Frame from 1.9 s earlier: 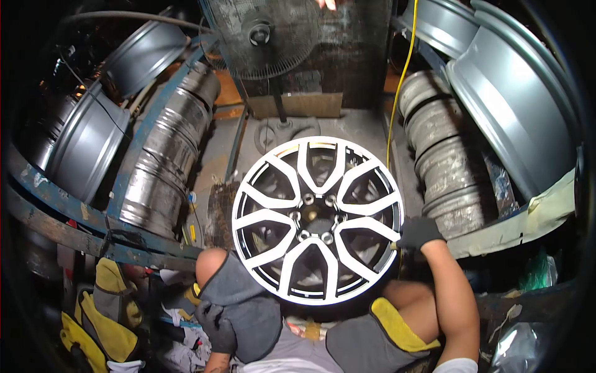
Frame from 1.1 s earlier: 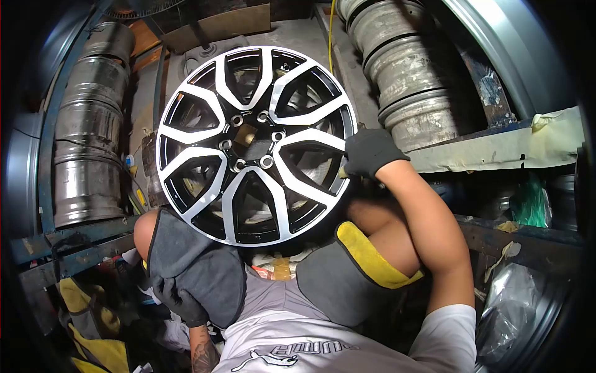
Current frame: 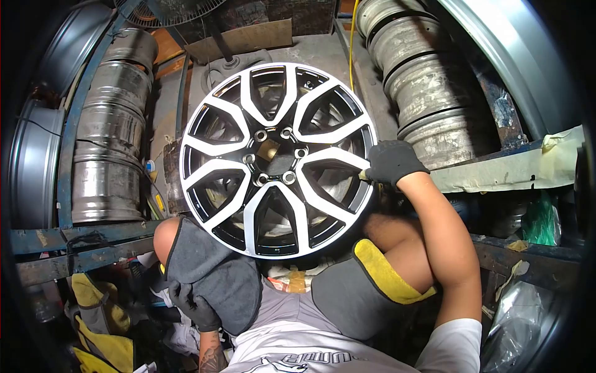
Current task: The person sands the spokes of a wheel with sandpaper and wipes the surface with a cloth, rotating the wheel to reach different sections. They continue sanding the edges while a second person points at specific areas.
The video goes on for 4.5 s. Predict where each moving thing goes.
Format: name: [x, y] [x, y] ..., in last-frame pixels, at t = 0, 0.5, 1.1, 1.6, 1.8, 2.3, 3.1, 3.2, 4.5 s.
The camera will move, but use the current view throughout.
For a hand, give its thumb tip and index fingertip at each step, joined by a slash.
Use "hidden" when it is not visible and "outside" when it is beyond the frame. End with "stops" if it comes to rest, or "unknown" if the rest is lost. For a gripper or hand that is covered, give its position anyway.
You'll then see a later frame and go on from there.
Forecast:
left hand: [197, 299]/[187, 285] [198, 295]/[188, 286] [196, 299]/[188, 287] [194, 304]/[184, 296] [190, 306]/[181, 296] [188, 307]/[178, 298] [192, 300]/[181, 292] [193, 299]/[182, 290] [193, 301]/[185, 295]
right hand: [366, 176]/[377, 164] [363, 173]/[376, 163] [372, 170]/[384, 158] [374, 176]/[381, 164] [372, 177]/[381, 160] [366, 178]/[383, 167] [387, 176]/[383, 167] [387, 201]/[377, 185] [357, 228]/[363, 223]

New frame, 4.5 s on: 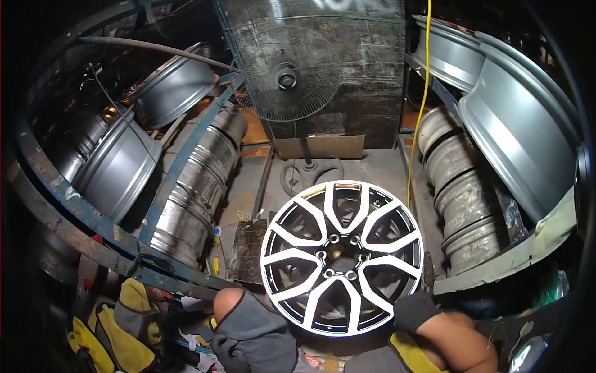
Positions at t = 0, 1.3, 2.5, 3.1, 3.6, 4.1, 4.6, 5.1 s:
small piece of sandpaper: hidden [399, 305] [404, 294] [412, 288] stops
right hand: [398, 317]/[404, 313] [398, 308]/[403, 296] [404, 296]/[403, 280] [412, 291]/[410, 275] stops

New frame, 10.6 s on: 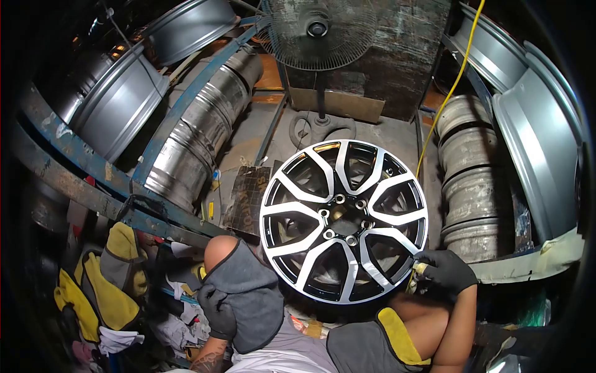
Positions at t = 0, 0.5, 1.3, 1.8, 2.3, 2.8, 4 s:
left hand: [223, 305]/[221, 294] [226, 303]/[208, 282] stops

